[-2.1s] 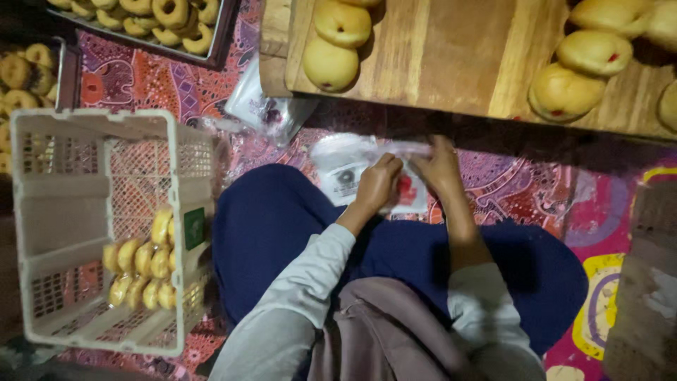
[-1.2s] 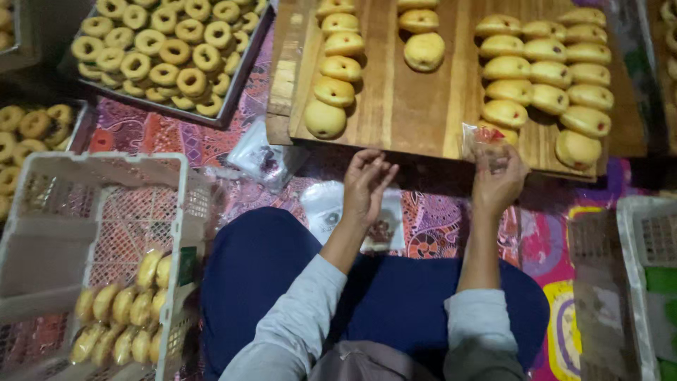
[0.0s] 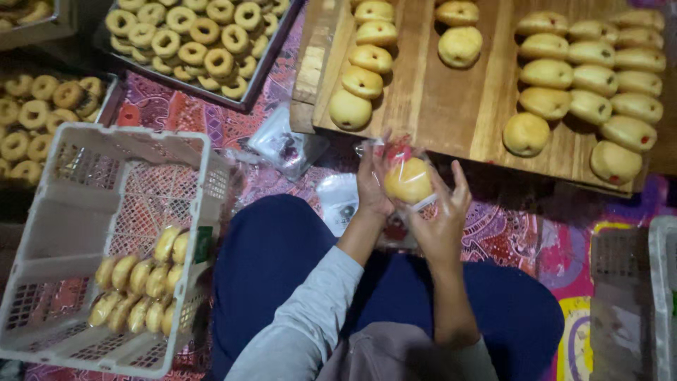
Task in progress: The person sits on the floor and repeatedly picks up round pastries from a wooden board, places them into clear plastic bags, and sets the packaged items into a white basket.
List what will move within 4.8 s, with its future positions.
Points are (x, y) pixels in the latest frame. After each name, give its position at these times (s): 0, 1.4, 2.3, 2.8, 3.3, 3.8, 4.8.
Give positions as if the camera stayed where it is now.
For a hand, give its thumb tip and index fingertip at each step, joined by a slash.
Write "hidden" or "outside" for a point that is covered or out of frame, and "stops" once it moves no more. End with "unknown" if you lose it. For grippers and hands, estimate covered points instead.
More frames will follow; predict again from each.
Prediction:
round yellow pastry: (408, 180) (257, 297) (262, 283) (285, 300) (255, 275) (251, 246) (457, 234)
clear plastic bag with red logo: (402, 171) (270, 287) (272, 281) (291, 298) (259, 272) (255, 245) (457, 234)
clear plastic bag with red logo: hidden (352, 234) (352, 234) (352, 234) (352, 234) (352, 234) (409, 220)
left hand: (374, 149)/(400, 144) (253, 269)/(258, 264) (240, 275)/(242, 256) (275, 280)/(282, 280) (234, 256)/(243, 258) (221, 258)/(226, 259) (399, 216)/(401, 204)
right hand: (402, 204)/(431, 171) (270, 251)/(261, 236) (294, 285)/(289, 256) (303, 264)/(293, 262) (269, 262)/(269, 255) (278, 248)/(279, 250) (446, 202)/(455, 194)

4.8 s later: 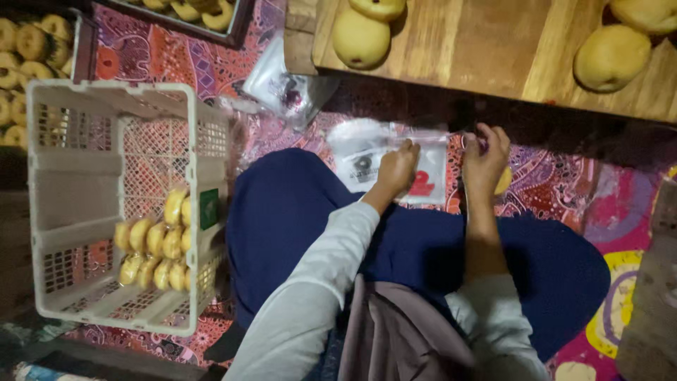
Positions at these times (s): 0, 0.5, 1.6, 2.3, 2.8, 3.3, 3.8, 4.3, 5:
round yellow pastry: (611, 58) (611, 58) (403, 137) (258, 250) (257, 266) (267, 241) (266, 222) (440, 185) (458, 211)
clear plastic bag with red logo: (425, 169) (432, 197) (398, 127) (274, 235) (267, 256) (274, 232) (271, 221) (437, 186) (457, 211)
clear plastic bag with red logo: hidden hidden hidden (393, 177) (393, 177) (393, 177) (393, 177) (393, 177) (414, 176)
left hand: (413, 163)/(415, 149) (427, 157)/(426, 149) (379, 123)/(414, 108) (252, 227)/(258, 217) (243, 241)/(244, 233) (218, 224)/(229, 210) (231, 230)/(237, 240) (395, 175)/(389, 164) (415, 171)/(415, 160)
right hand: (468, 143)/(480, 132) (449, 178)/(448, 160) (399, 157)/(433, 120) (286, 224)/(283, 217) (258, 219)/(246, 200) (282, 236)/(277, 220) (283, 212)/(291, 219) (441, 172)/(439, 171) (433, 146)/(449, 138)

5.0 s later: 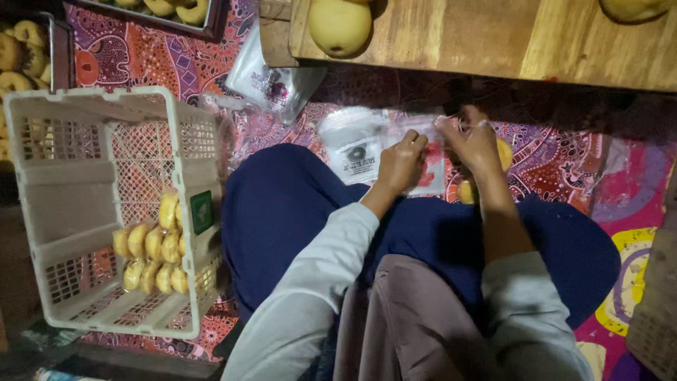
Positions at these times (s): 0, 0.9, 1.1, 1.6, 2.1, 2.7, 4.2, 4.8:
round yellow pastry: (638, 6) (638, 6) (638, 6) (435, 132) (362, 147) (208, 310) (240, 276) (492, 147)
clear plastic bag with red logo: (423, 157) (449, 132) (433, 100) (374, 88) (357, 135) (220, 286) (248, 267) (492, 147)
left hand: (424, 151)/(423, 140) (443, 139)/(425, 107) (410, 83)/(406, 74) (333, 73)/(362, 58) (402, 189)/(385, 171) (210, 247)/(217, 240) (227, 259)/(235, 265) (465, 143)/(457, 142)
right hand: (442, 124)/(459, 113) (458, 160)/(470, 122) (557, 60)/(575, 52) (429, 155)/(473, 108) (395, 151)/(401, 112) (236, 267)/(232, 260) (276, 239)/(288, 243) (497, 147)/(499, 149)

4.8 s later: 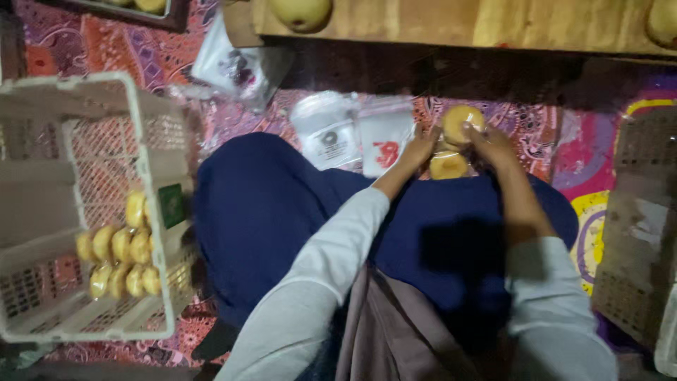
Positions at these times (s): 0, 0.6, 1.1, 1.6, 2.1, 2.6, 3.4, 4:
round yellow pastry: (470, 126) (489, 118) (311, 135) (182, 174) (74, 206) stops
round yellow pastry: (449, 165) (456, 162) (307, 121) (23, 213) (107, 164) (62, 200) stops
round yellow pastry: (462, 124) (521, 107) (328, 134) (195, 178) (94, 210) stops
clear plastic bag with red logo: (469, 126) (487, 118) (312, 135) (182, 174) (74, 206) stops
clear plastic bag with red logo: (449, 165) (456, 162) (307, 121) (24, 212) (107, 164) (62, 200) stops
clear plastic bag with red logo: (462, 124) (517, 105) (330, 133) (196, 177) (94, 210) stops
clear plastic bag with red logo: (386, 139) (386, 139) (386, 139) (386, 139) (386, 139) (386, 139) (378, 121) (380, 98)
left hand: (437, 123)/(430, 124) (452, 167)/(441, 150) (302, 125)/(304, 112) outside/(2, 182) (97, 175)/(98, 173) (187, 161)/(189, 148) (378, 126)/(363, 104) (373, 103)/(351, 68)
right hand: (467, 124)/(469, 128) (521, 123)/(509, 106) (326, 145)/(315, 121) (68, 218)/(22, 223) (281, 136)/(303, 136) (483, 230)/(501, 211) (389, 112)/(392, 103) (387, 128)/(391, 98)

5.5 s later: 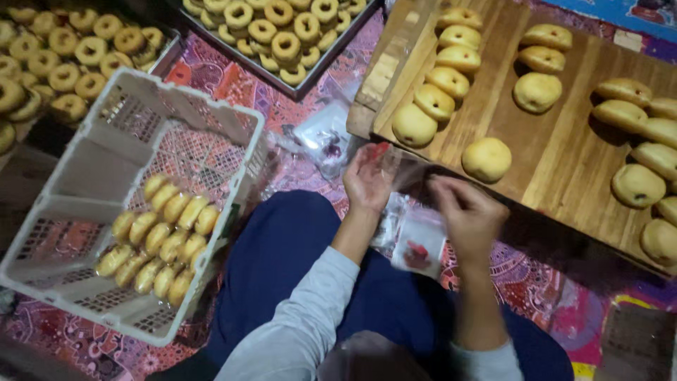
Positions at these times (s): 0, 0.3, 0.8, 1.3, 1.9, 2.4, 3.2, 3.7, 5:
round yellow pastry: (486, 160) (486, 160) (487, 153) (397, 199) (375, 204) (300, 278) (310, 261) (313, 273) (486, 285)
clear plastic bag with red logo: (389, 167) (396, 180) (393, 180) (392, 187) (381, 200) (306, 263) (318, 262) (314, 269) (484, 285)
clear plastic bag with red logo: (419, 243) (419, 243) (419, 243) (419, 243) (419, 243) (419, 243) (419, 243) (419, 243) (450, 239)
left hand: (359, 152)/(373, 149) (378, 162)/(385, 161) (367, 163)/(379, 165) (364, 176)/(382, 159) (407, 264)/(409, 238) (290, 247)/(297, 245) (301, 273)/(304, 263) (292, 257)/(298, 258) (440, 207)/(441, 191)
right hand: (440, 175)/(451, 162) (417, 188)/(423, 179) (470, 166)/(513, 162) (389, 216)/(418, 189) (386, 221)/(396, 196) (312, 267)/(318, 261) (330, 296)/(335, 258) (334, 250)/(324, 251) (470, 231)/(475, 222)

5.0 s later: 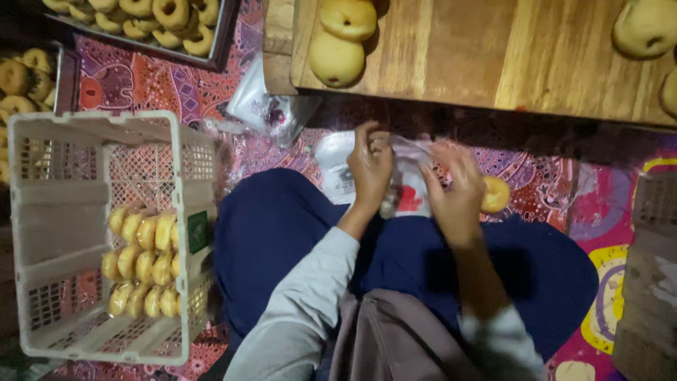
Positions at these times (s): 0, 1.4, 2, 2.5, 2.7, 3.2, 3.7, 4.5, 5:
round yellow pastry: hidden (282, 168) (282, 212) (262, 265) (245, 319) (251, 309) (258, 287) (361, 210) (486, 181)
clear plastic bag with red logo: (408, 178) (258, 156) (265, 212) (270, 264) (241, 307) (249, 305) (255, 280) (361, 211) (486, 181)
left hand: (389, 143)/(383, 124) (270, 125)/(286, 107) (340, 219)/(283, 196) (292, 281)/(284, 265) (248, 264)/(257, 259) (252, 268)/(255, 260) (221, 269)/(237, 252) (342, 210)/(340, 204) (407, 186)/(410, 169)
right hand: (423, 165)/(427, 152) (295, 185)/(307, 138) (304, 199)/(314, 162) (313, 244)/(310, 228) (273, 280)/(275, 270) (273, 250)/(259, 235) (291, 256)/(285, 241) (379, 185)/(382, 175) (435, 157)/(451, 147)

